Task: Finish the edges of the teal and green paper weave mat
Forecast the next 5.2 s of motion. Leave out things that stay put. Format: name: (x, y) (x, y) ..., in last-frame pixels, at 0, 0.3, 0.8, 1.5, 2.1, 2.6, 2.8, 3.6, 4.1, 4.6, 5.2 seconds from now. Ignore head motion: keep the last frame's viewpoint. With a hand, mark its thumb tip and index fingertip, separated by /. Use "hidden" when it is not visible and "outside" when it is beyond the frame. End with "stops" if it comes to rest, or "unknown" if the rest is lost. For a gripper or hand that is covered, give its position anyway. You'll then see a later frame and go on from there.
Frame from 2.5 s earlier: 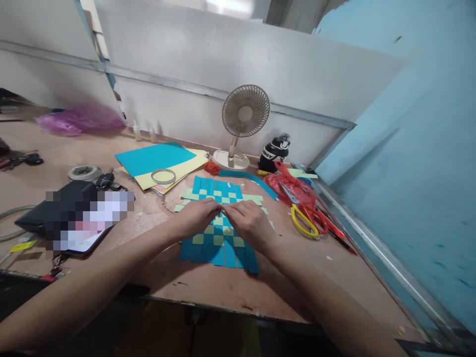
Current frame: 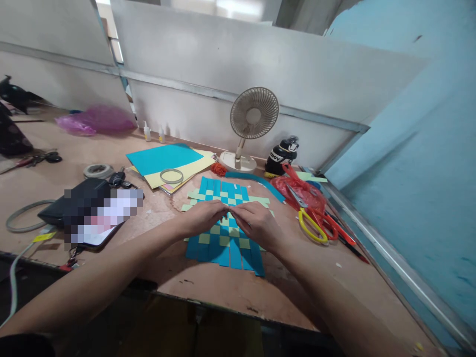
right hand: (233, 213)/(228, 210) (233, 215)/(227, 211) (234, 215)/(226, 212) (234, 216)/(228, 213) (233, 216)/(228, 213) (233, 215)/(227, 213) (234, 215)/(227, 213) (234, 215)/(227, 213) (236, 216)/(227, 213) (234, 218)/(228, 213) (265, 200)/(259, 198)

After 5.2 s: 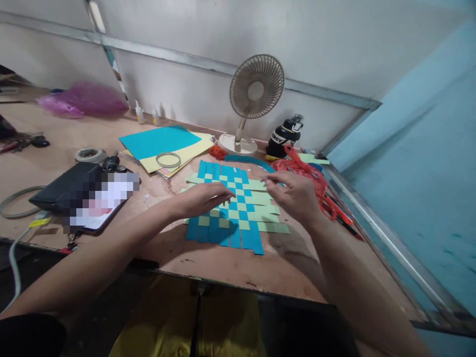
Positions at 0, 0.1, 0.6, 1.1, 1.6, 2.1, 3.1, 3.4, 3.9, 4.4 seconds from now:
teal and green woven paper mat: (225, 205) (225, 205) (225, 205) (224, 203) (224, 202) (227, 203) (235, 207) stops
small piece of tape: (234, 195) (234, 192) (234, 172) hidden hidden hidden hidden hidden hidden hidden
left hand: (228, 198)/(235, 199) (228, 198)/(236, 195) (220, 196)/(234, 175) (189, 232)/(212, 200) (194, 228)/(213, 203) (207, 209)/(208, 198) (211, 224)/(206, 227) (210, 217)/(210, 222) (207, 215)/(205, 221) (214, 219)/(213, 221)
right hand: (267, 181)/(261, 179) (287, 188)/(282, 187) (252, 238)/(246, 224) (219, 237)/(221, 233) (220, 216)/(213, 213) (218, 208)/(224, 217) (218, 208)/(227, 213) (219, 208)/(226, 213) (219, 208)/(222, 212) (223, 207)/(227, 211)

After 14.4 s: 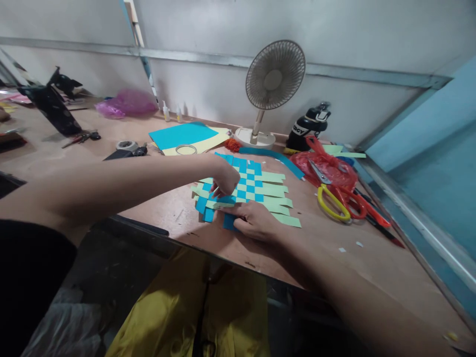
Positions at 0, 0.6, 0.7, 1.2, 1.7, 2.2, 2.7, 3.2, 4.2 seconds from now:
left hand: (229, 200)/(227, 200) (218, 201)/(211, 201) (219, 203)/(211, 201) (216, 205)/(211, 203) (217, 198)/(220, 189) (220, 194)/(218, 198) (214, 205)/(220, 204) (211, 191)/(218, 180) (210, 180)/(212, 171)
right hand: (238, 219)/(218, 209) (239, 220)/(219, 211) (239, 220)/(219, 211) (239, 216)/(224, 210) (232, 199)/(237, 194) (228, 205)/(233, 202) (231, 204)/(233, 199) (221, 217)/(217, 197) (215, 245)/(210, 204)

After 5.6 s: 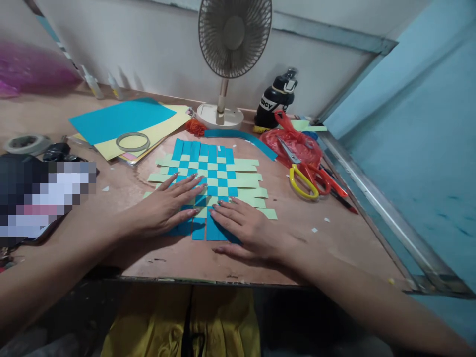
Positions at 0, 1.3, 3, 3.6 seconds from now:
scissors with yellow and red handles: (303, 174) (303, 174) (334, 158) (253, 204)
thin roll of tape: (132, 142) (132, 142) (155, 136) (163, 140)
teal and green woven paper mat: (203, 186) (190, 192) stops
left hand: (195, 213)/(208, 187) (188, 195)/(191, 191) (168, 141)/(170, 124) (174, 148)/(179, 128)
right hand: (218, 249)/(209, 214) (219, 208)/(220, 202) (327, 145)/(328, 170) (267, 200)/(241, 227)

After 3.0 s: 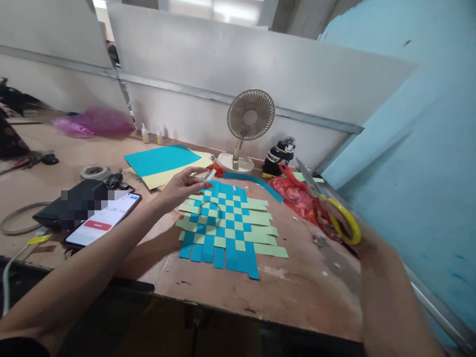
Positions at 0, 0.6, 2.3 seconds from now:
scissors with yellow and red handles: (327, 207) (269, 237) (269, 235)
thin roll of tape: (199, 178) (208, 183) (212, 189)
left hand: (208, 183)/(207, 171) (215, 189)/(216, 176) (216, 198)/(220, 183)
right hand: (320, 197)/(324, 216) (280, 233)/(259, 256) (274, 231)/(257, 254)

